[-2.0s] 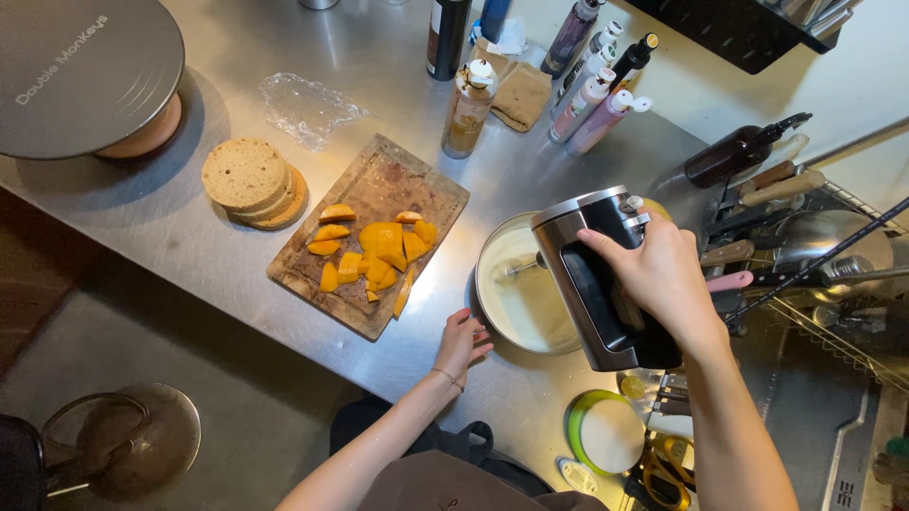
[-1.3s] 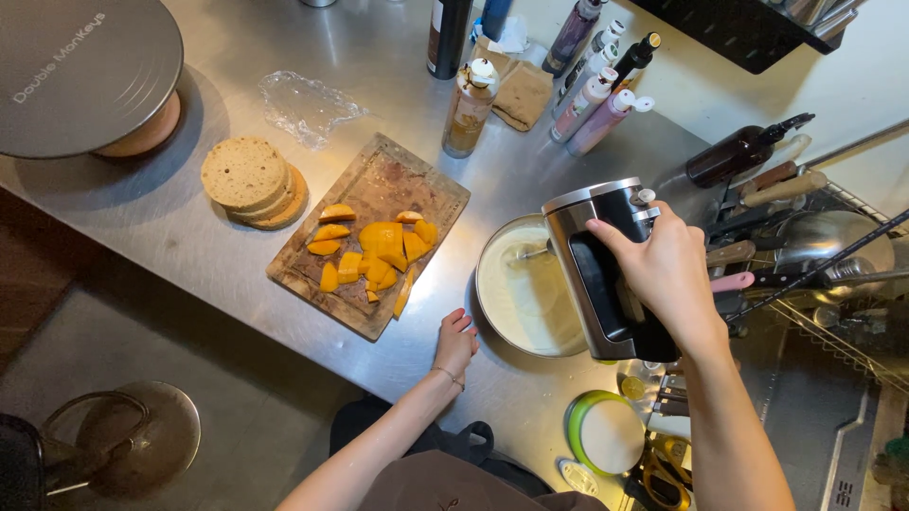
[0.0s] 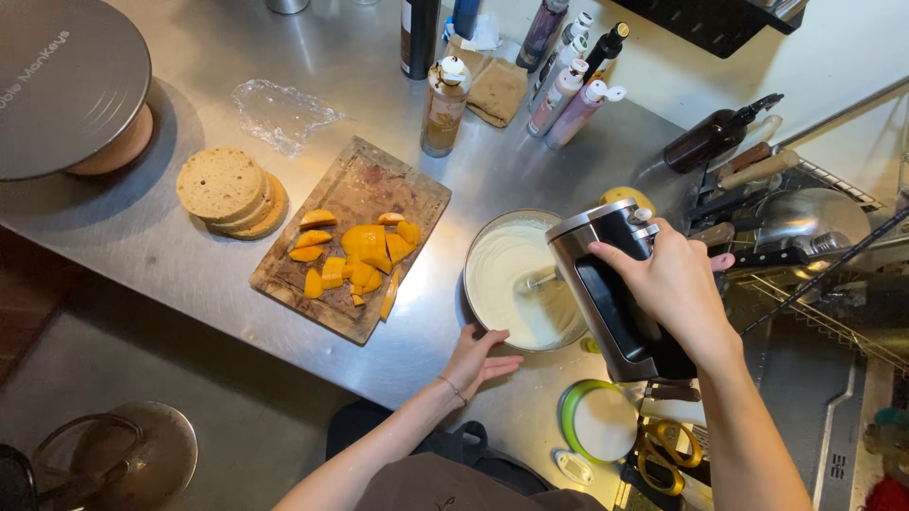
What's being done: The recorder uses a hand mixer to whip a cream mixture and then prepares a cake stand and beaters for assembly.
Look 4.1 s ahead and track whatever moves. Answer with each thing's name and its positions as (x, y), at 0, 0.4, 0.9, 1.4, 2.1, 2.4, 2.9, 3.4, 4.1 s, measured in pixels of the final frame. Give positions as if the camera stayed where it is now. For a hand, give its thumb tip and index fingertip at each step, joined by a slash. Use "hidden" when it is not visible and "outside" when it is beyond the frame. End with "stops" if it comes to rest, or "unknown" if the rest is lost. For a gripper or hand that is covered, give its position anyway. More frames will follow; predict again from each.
black and silver hand mixer: (622, 291) (599, 264) (637, 306) (590, 279) (608, 305) (586, 267) (600, 300) (598, 267) (634, 295)
metal mixing bowl of cream: (531, 281) (533, 269) (531, 265) (531, 267) (523, 257) (530, 263) (528, 256) (536, 269) (539, 264)
left hand: (497, 327)/(485, 322) (490, 313)/(468, 288) (484, 307)/(463, 281) (476, 297)/(462, 281) (480, 304)/(458, 276) (487, 315)/(476, 309) (477, 287)/(462, 262) (477, 285)/(461, 270) (493, 295)/(482, 292)
right hand: (595, 246)/(641, 228) (584, 222)/(621, 205) (609, 286)/(641, 248) (573, 243)/(607, 225) (583, 285)/(613, 252) (566, 231)/(603, 209) (573, 277)/(606, 251) (583, 220)/(635, 201) (611, 254)/(654, 229)

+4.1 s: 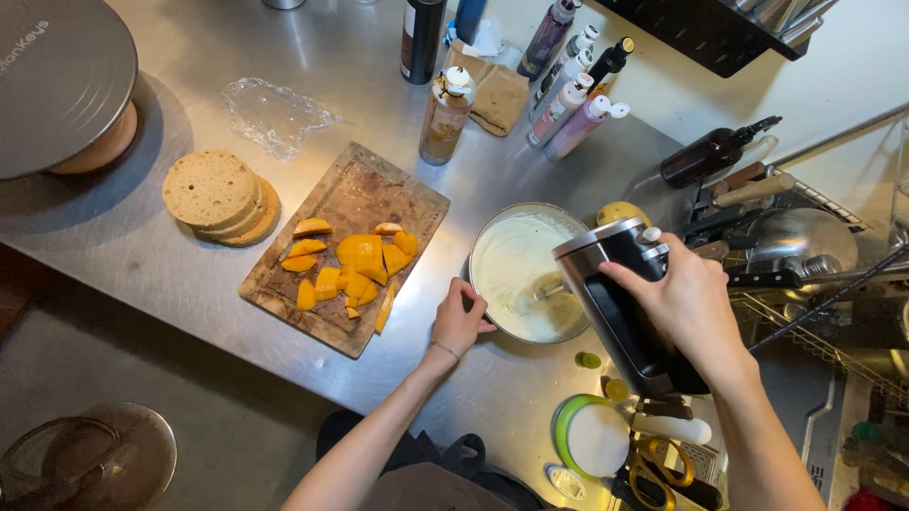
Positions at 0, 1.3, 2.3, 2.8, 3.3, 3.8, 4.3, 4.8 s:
black and silver hand mixer: (628, 307) (586, 270) (591, 253) (603, 302) (625, 316) (580, 291) (591, 299) (621, 294)
metal mixing bowl of cream: (535, 273) (521, 266) (513, 280) (521, 300) (521, 296) (527, 293) (532, 289) (535, 294)
left hand: (485, 299)/(473, 295) (512, 335)/(476, 326) (451, 370)/(437, 360) (488, 347)/(468, 330) (497, 349)/(466, 324) (509, 346)/(477, 329) (478, 300)/(465, 287) (492, 326)/(470, 300)
right hand: (607, 266)/(649, 242) (566, 236)/(606, 213) (592, 252)/(596, 201) (593, 300)/(598, 253) (606, 293)/(638, 255) (562, 254)/(604, 202) (576, 269)/(602, 231) (609, 249)/(641, 232)

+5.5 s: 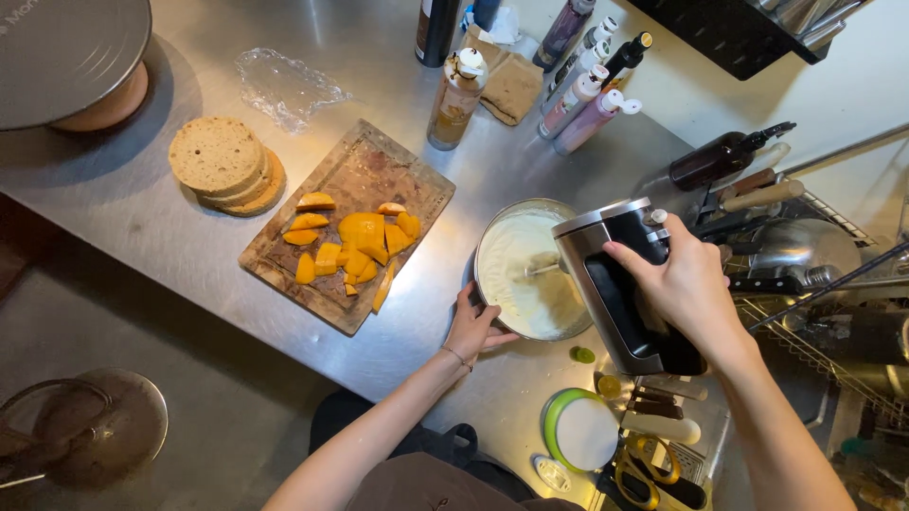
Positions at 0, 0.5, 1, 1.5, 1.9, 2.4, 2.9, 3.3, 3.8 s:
black and silver hand mixer: (626, 288) (623, 286) (602, 281) (604, 283) (612, 302) (607, 267) (618, 306) (608, 265) (623, 306)
metal mixing bowl of cream: (540, 270) (536, 267) (537, 262) (539, 268) (543, 255) (543, 255) (545, 255) (544, 256) (548, 248)
left hand: (497, 308)/(472, 282) (495, 311)/(470, 289) (484, 290)/(472, 284) (473, 285)/(465, 275) (480, 275)/(474, 247) (478, 277)/(465, 259) (479, 267)/(474, 245) (474, 270)/(470, 257) (485, 274)/(476, 245)
right hand: (610, 247)/(647, 227) (609, 243)/(644, 225) (593, 245)/(619, 219) (599, 244)/(628, 214) (603, 279)/(629, 243) (604, 221)/(641, 196) (602, 278)/(627, 239) (604, 217)/(642, 196) (608, 278)/(632, 238)

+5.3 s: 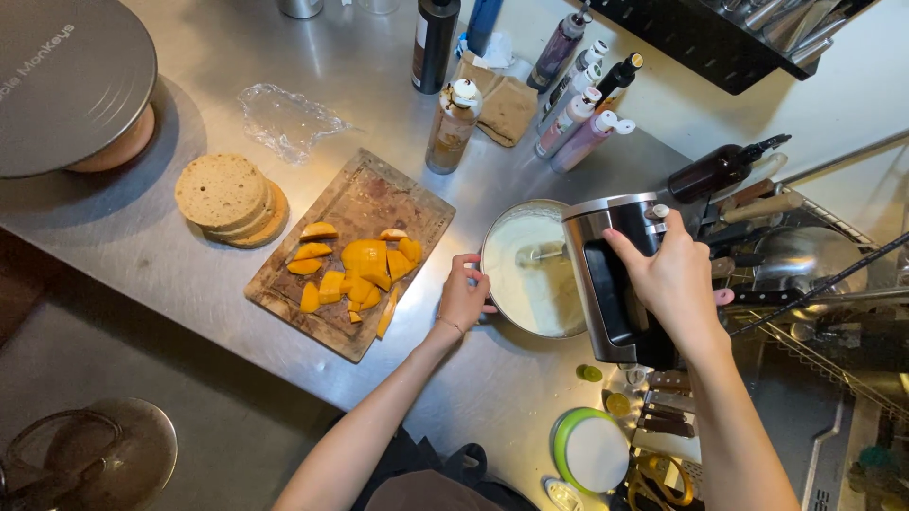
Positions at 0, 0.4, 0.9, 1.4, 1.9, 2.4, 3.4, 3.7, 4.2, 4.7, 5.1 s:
black and silver hand mixer: (625, 280) (616, 281) (615, 268) (644, 311) (611, 267) (605, 271) (607, 284) (627, 316) (625, 312) (602, 282) (618, 326)
metal mixing bowl of cream: (545, 268) (544, 265) (545, 265) (543, 269) (545, 276) (542, 274) (538, 280) (538, 280) (543, 290) (537, 278) (532, 283)
left hand: (488, 279)/(475, 260) (496, 299)/(480, 278) (505, 308)/(487, 293) (503, 311)/(485, 298) (504, 318)/(480, 282) (501, 319)/(476, 283) (510, 343)/(478, 318) (490, 319)/(468, 294) (479, 278)/(466, 265) (504, 336)/(479, 310) (470, 291)/(453, 271)
right hand: (609, 234)/(654, 223) (597, 234)/(634, 219) (595, 223)/(636, 216) (627, 270)/(666, 247) (597, 224)/(628, 210) (591, 232)/(624, 214) (592, 247)/(623, 222) (603, 282)/(633, 255) (607, 271)/(639, 247) (593, 239)/(623, 218) (596, 300)/(623, 271)

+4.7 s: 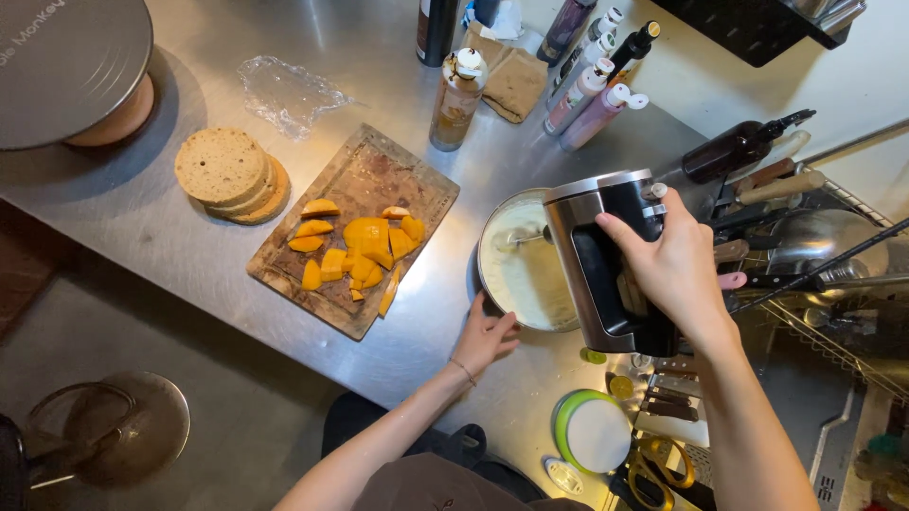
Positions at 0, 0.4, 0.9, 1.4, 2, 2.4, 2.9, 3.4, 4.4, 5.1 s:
black and silver hand mixer: (612, 263) (629, 308) (611, 265) (618, 280) (615, 255) (621, 305) (630, 264) (629, 265) (604, 255) (614, 290)
left hand: (511, 317)/(486, 291) (477, 271)/(460, 251) (512, 312)/(490, 291) (491, 295)/(473, 272) (492, 277)/(470, 255) (484, 280)/(474, 245) (504, 297)/(478, 272) (487, 288)/(467, 259) (505, 300)/(486, 277) (502, 299)/(488, 278)
right hand: (605, 217)/(637, 195) (606, 281)/(635, 251) (597, 227)/(632, 204) (599, 242)/(636, 204) (604, 209)/(642, 191) (599, 276)/(626, 233) (620, 220)/(656, 198) (609, 225)/(642, 199) (593, 214)/(623, 191) (594, 260)/(622, 227)

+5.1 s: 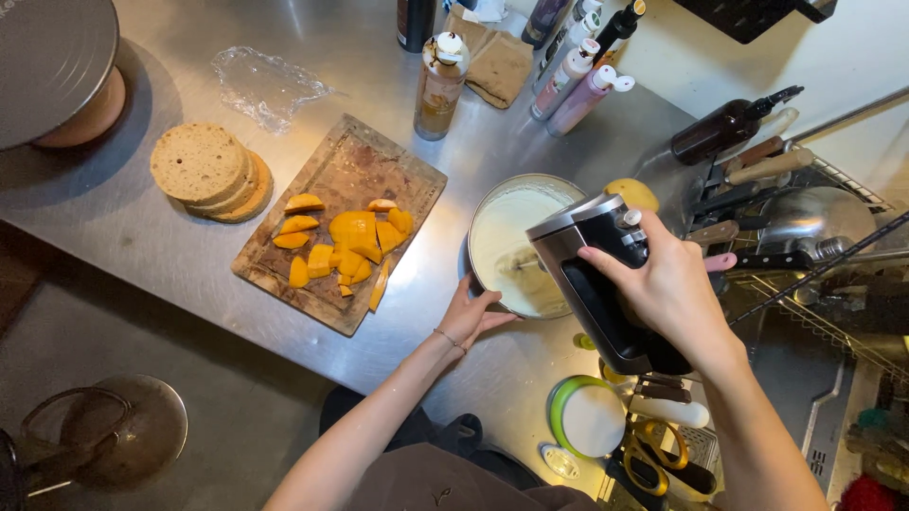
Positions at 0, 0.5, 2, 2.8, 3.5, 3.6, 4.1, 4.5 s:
black and silver hand mixer: (608, 282) (648, 272) (617, 276) (596, 264) (611, 280) (612, 277) (616, 262) (601, 257)
left hand: (496, 293)/(482, 272) (499, 296)/(476, 272) (494, 290)/(472, 271) (475, 265)/(442, 240) (484, 283)/(461, 259) (480, 276)/(461, 252) (502, 301)/(474, 277) (482, 277)/(463, 250)
right hand: (587, 253)/(614, 218) (628, 234)/(673, 196) (594, 237)/(628, 210) (580, 227)/(607, 193) (593, 254)/(666, 180) (595, 249)/(659, 176) (603, 222)/(640, 194) (584, 221)/(608, 189)

